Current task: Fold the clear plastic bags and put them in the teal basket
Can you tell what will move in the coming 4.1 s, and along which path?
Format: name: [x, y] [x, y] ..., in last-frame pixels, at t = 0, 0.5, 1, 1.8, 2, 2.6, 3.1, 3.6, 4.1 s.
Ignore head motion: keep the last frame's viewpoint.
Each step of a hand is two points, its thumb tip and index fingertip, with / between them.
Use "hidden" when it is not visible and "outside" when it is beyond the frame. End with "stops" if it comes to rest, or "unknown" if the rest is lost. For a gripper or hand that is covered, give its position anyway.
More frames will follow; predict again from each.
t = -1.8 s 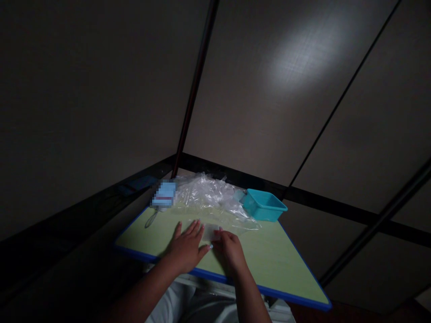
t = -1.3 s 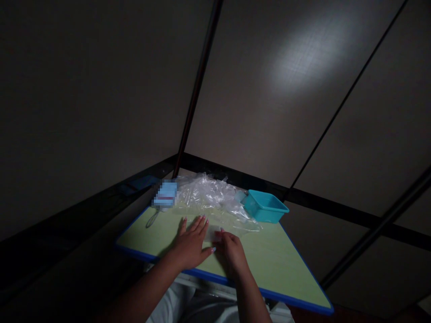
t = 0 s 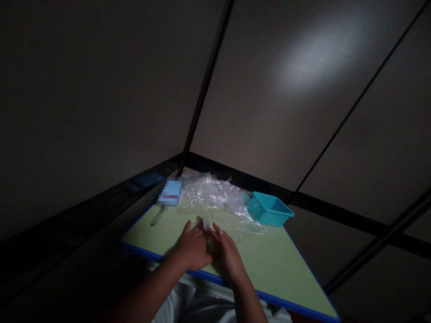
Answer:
left hand: [214, 254]/[215, 228] [210, 250]/[211, 221] [191, 216]/[194, 209] [196, 219]/[200, 215] [199, 222]/[202, 228] [195, 220]/[199, 224] [193, 219]/[195, 218] [193, 218]/[195, 225] [194, 222]/[198, 223]
right hand: [220, 230]/[213, 222] [218, 234]/[210, 227] [213, 240]/[209, 228] [199, 254]/[203, 230] [198, 255]/[202, 231] [195, 261]/[198, 239] [199, 257]/[196, 237] [198, 257]/[194, 237] [195, 259]/[192, 237]

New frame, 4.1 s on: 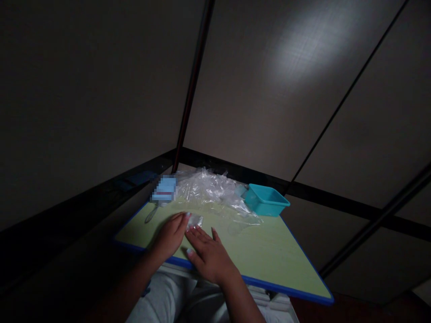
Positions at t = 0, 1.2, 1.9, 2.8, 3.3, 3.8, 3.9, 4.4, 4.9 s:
left hand: [188, 216]/[193, 217] [197, 227]/[201, 226] [194, 225]/[198, 226] [194, 232]/[194, 218] [194, 231]/[193, 217] [194, 232]/[193, 217] [194, 232]/[193, 217] [192, 233]/[192, 218] [187, 236]/[185, 217]
right hand: [190, 252]/[187, 231] [194, 240]/[197, 222] [194, 240]/[201, 219] [229, 218]/[224, 217] unknown

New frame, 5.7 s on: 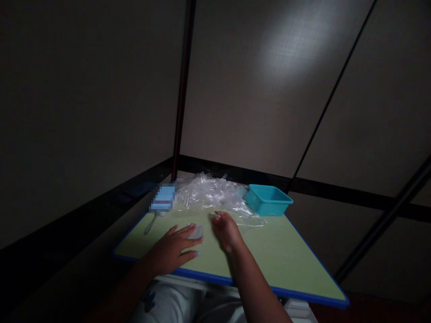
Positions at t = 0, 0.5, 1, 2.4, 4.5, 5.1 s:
folded clear plastic bag: [196, 233] [195, 233] [195, 233] [194, 230] [199, 226] [199, 224]
left hand: [196, 255]/[204, 239] [195, 257]/[204, 240] [194, 257]/[203, 242] [188, 235]/[187, 216] [198, 218]/[199, 212] [199, 217]/[199, 212]
right hand: [220, 211]/[216, 212] [201, 218]/[203, 219] [199, 223]/[202, 225] [202, 225]/[203, 225] unknown

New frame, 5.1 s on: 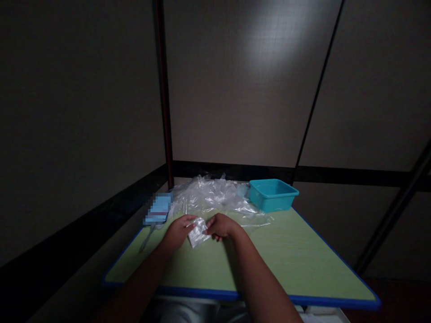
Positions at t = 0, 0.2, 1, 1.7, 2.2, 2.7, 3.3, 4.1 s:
folded clear plastic bag: [199, 232] [199, 233] [199, 229] [194, 221] [193, 217] [198, 213] [206, 205] [234, 185]
right hand: [206, 234]/[210, 233] [206, 230]/[208, 229] [203, 221]/[205, 221] [200, 220]/[201, 223] [200, 216]/[201, 222] [204, 213]/[206, 218] [212, 206]/[214, 212] [240, 187]/[241, 191]

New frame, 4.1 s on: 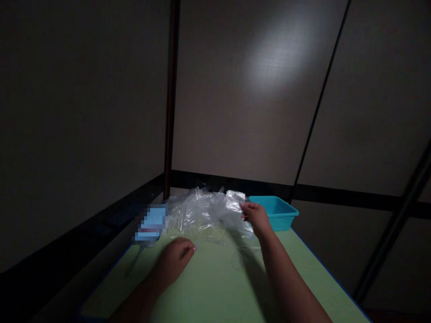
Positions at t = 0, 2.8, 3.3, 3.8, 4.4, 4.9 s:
folded clear plastic bag: [235, 202] hidden hidden hidden [268, 220] [268, 220]
teal plastic basket: [275, 213] [275, 213] [275, 213] [271, 216] [281, 216] [288, 221]
left hand: [194, 249]/[194, 255] [201, 265]/[203, 267] [200, 266]/[202, 266] [199, 262]/[202, 265] [201, 259]/[205, 264] [203, 258]/[206, 264]

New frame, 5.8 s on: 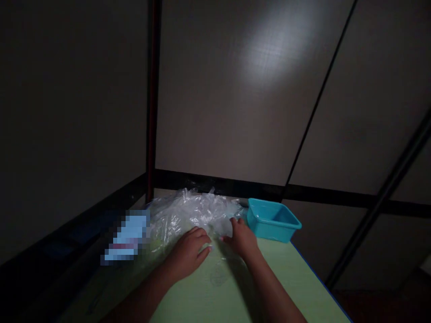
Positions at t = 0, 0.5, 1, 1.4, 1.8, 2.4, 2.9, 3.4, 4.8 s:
loose clear plastic bag: hidden [223, 247] [212, 239] [208, 243] [211, 233] [203, 246] [200, 241] [201, 243] [213, 236]
left hand: [209, 251]/[213, 248] [206, 246]/[210, 242] [199, 234]/[201, 234] [201, 232]/[201, 231] [199, 235]/[196, 231] [199, 241]/[201, 231] [198, 234]/[199, 229] [202, 244]/[205, 239] unknown
right hand: [227, 238]/[232, 223] [231, 232]/[236, 226] [218, 236]/[218, 241] [216, 242]/[215, 244] [224, 230]/[221, 234] [213, 245]/[217, 256] [218, 242]/[225, 257] [211, 254]/[211, 246] [228, 228]/[228, 235]

